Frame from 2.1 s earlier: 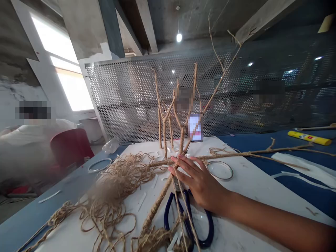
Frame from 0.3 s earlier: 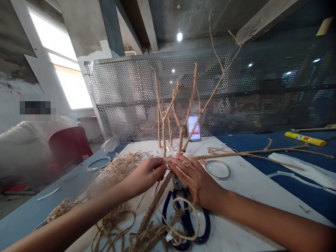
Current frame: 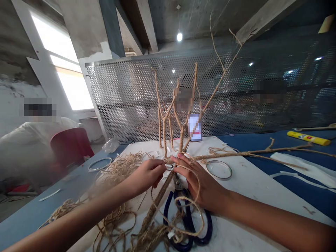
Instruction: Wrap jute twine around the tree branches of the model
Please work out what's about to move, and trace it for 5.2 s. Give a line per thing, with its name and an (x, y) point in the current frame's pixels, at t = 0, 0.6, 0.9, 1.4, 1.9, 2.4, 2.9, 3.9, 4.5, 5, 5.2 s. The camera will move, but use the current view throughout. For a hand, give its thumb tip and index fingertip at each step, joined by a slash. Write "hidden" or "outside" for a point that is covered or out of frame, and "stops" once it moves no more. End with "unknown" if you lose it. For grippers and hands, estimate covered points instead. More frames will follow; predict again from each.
strand of jute twine: (197, 193) (187, 201) (186, 200) (187, 213) (186, 213) (183, 211) (187, 198) (184, 183) (182, 173) (174, 168) (173, 167)
left hand: (166, 166)/(161, 179) (169, 166)/(163, 178) (170, 164)/(166, 177) (179, 196)/(177, 200) (176, 198)/(178, 195) (178, 198)/(179, 194) (175, 195)/(175, 197) (176, 177)/(178, 170) (171, 172)/(178, 166) (170, 170)/(174, 168) (169, 170)/(172, 169)
right hand: (186, 180)/(172, 169) (189, 184)/(174, 174) (191, 183)/(174, 176) (188, 180)/(175, 171) (195, 174)/(194, 182) (178, 179)/(178, 184) (181, 174)/(184, 180) (183, 179)/(181, 186) (173, 171)/(170, 177) (170, 168)/(174, 175) (168, 166)/(176, 172)

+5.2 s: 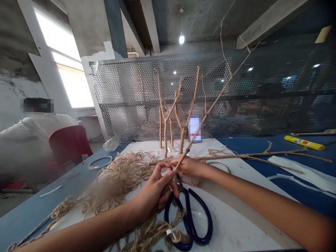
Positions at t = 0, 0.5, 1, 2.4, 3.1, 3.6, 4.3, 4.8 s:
strand of jute twine: (174, 167) (171, 161) (183, 164) (202, 181) (200, 178) (185, 174) (181, 172) (183, 165)
right hand: (170, 165)/(178, 171) (167, 158)/(173, 169) (186, 163)/(181, 161) (221, 179)/(228, 213) (203, 156)/(200, 160) (186, 174)/(185, 182) (173, 169)/(173, 175) (178, 168)/(176, 174)

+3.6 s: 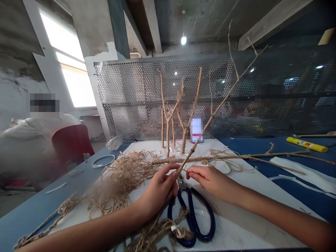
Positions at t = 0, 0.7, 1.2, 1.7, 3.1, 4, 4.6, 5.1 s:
strand of jute twine: (188, 173) (184, 171) (186, 164) (184, 165) (183, 169) (207, 167) (215, 189) (185, 170)
left hand: (179, 171)/(182, 170) (177, 171)/(182, 171) (177, 171)/(179, 162) (178, 173)/(180, 163) (179, 174)/(182, 168) (177, 174)/(181, 167) (177, 174)/(181, 168) (178, 173)/(182, 170)
right hand: (190, 172)/(188, 180) (176, 168)/(176, 174) (181, 167)/(179, 173) (180, 168)/(179, 174) (184, 165)/(179, 165) (226, 157)/(229, 163) (186, 164)/(187, 171) (182, 169)/(185, 178)

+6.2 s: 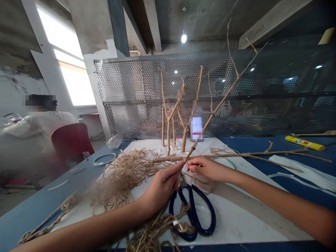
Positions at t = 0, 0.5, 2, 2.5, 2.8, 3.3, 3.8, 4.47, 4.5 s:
strand of jute twine: (201, 181) (189, 178) (206, 171) (208, 179) (194, 168) (204, 183) (206, 186) (204, 183) (204, 184)
left hand: (178, 173)/(185, 162) (179, 174)/(188, 174) (178, 170)/(184, 160) (178, 171)/(183, 163) (180, 171)/(183, 163) (180, 169)/(182, 165) (180, 170)/(182, 162) stops
right hand: (191, 167)/(189, 172) (193, 164)/(180, 163) (225, 179)/(215, 171) (224, 167)/(220, 164) (198, 167)/(193, 168) (182, 164)/(185, 175) (177, 163)/(180, 170) (192, 158)/(187, 161) (195, 158)/(189, 161)

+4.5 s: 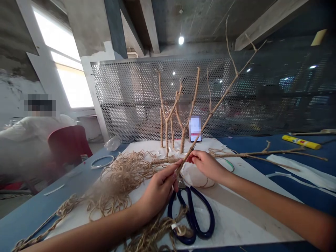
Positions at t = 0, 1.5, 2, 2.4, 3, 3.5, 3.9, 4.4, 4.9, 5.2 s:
strand of jute twine: (202, 185) (202, 173) (208, 189) (206, 190) (207, 187) (214, 192) (216, 193) (217, 204) (219, 203) (218, 199)
left hand: (177, 174)/(181, 162) (177, 172)/(181, 163) (176, 173)/(181, 162) (177, 173)/(180, 163) (177, 171)/(179, 166) (176, 172)/(178, 159) (176, 175)/(182, 163) (178, 176)/(186, 177) (178, 175)/(185, 179) (178, 174)/(183, 164)
right hand: (193, 159)/(187, 163) (223, 177)/(212, 181) (210, 156)/(207, 160) (183, 164)/(184, 174) (176, 166)/(179, 173) (176, 165)/(177, 171) (190, 165)/(188, 171) (180, 160)/(182, 176) (182, 165)/(181, 173) (187, 172)/(187, 175)

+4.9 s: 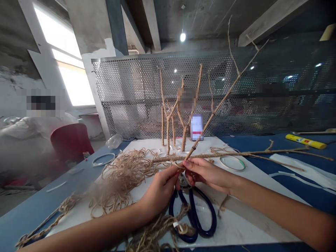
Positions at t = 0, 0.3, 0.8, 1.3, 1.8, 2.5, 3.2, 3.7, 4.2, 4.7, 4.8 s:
long forked branch with twine-wrapped base: (213, 113) (212, 114) (212, 115) (211, 114) (208, 115) (207, 116) (206, 116) (208, 115) (211, 115) stops
strand of jute twine: (222, 202) (221, 198) (206, 167) (206, 161) (195, 172) (215, 163) (214, 165) (215, 166) (214, 169) (197, 166) (188, 165)
left hand: (180, 173)/(187, 178) (179, 172)/(184, 162) (178, 171)/(184, 161) (178, 170)/(183, 161) (178, 170)/(183, 161) (179, 168)/(182, 171) (177, 168)/(180, 180) (178, 169)/(181, 159) (180, 172)/(185, 159) stops
right hand: (184, 163)/(182, 171) (189, 170)/(188, 174) (220, 160)/(222, 164) (230, 154)/(237, 157) (185, 161)/(183, 168) (181, 163)/(184, 170) (178, 167)/(181, 173) (179, 165)/(178, 171) (185, 160)/(179, 154) (203, 168)/(194, 152) (199, 173)/(186, 167)

